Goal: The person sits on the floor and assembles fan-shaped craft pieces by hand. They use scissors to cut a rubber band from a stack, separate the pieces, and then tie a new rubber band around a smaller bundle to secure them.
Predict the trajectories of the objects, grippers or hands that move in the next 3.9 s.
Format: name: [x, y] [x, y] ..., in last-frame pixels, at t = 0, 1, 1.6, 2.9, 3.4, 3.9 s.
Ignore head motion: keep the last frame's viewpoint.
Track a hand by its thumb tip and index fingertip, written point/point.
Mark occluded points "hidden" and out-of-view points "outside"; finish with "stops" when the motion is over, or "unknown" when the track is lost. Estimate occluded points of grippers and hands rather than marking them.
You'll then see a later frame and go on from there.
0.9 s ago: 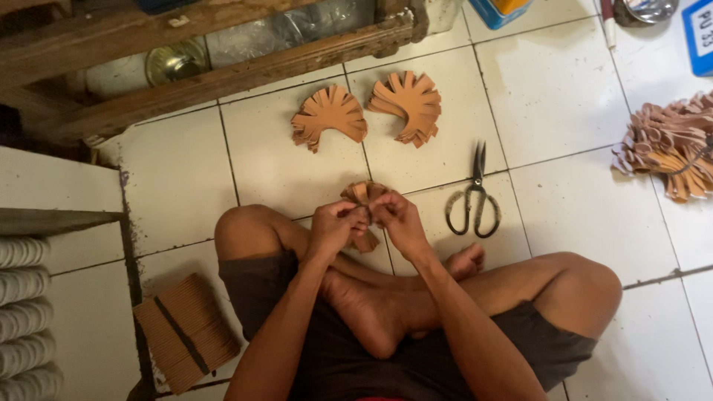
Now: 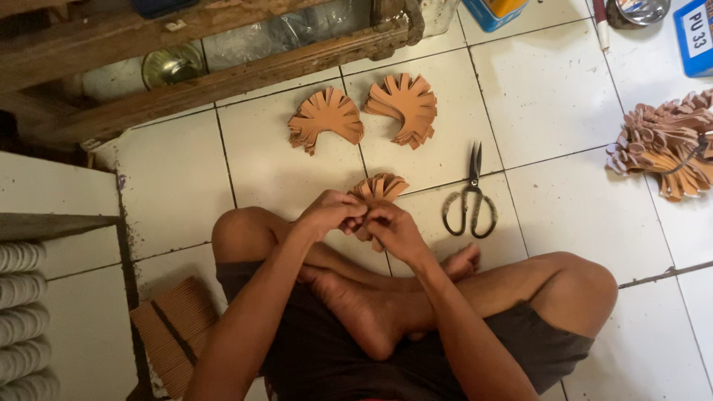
small bundle of tan fan-shaped pieces: [379, 200] [387, 208] [383, 210] [136, 379] hidden hidden
left hand: [369, 207]/[368, 216] [366, 206]/[370, 201] [355, 215]/[356, 207] [132, 392]/[100, 377] outside unknown
right hand: [367, 224]/[366, 226] [371, 218]/[373, 213] [387, 214]/[390, 211] [235, 276]/[228, 270] [262, 242]/[260, 240] [316, 237]/[310, 230]

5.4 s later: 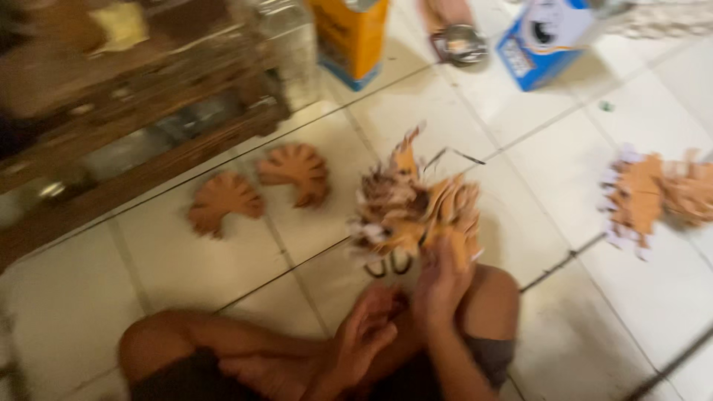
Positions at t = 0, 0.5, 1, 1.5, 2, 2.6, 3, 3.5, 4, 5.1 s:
large bundle of orange and white cut pieces: [418, 212] [304, 273] [313, 277] [312, 278] [308, 281] [307, 281] [310, 277] [309, 275] [312, 273] [311, 279]
black rubber band: [430, 214] [308, 273] [324, 288] [323, 289] [342, 283] [339, 280] [327, 283] [325, 279] [332, 277] [309, 287]
left hand: [376, 325]/[378, 301] [280, 297]/[250, 282] [317, 317]/[311, 308] [321, 321]/[315, 312] [321, 320]/[315, 313] [319, 320]/[313, 314] [307, 304]/[305, 286] [307, 291]/[304, 281] [309, 291]/[302, 283] [171, 320]/[170, 310]
right hand: [442, 247]/[451, 236] [344, 287]/[344, 272] [341, 295]/[337, 288] [333, 277]/[343, 286] [411, 239]/[408, 249] [361, 269]/[365, 283] [347, 283]/[342, 274] [340, 274]/[340, 276] [364, 264]/[359, 264] [335, 278]/[340, 266]

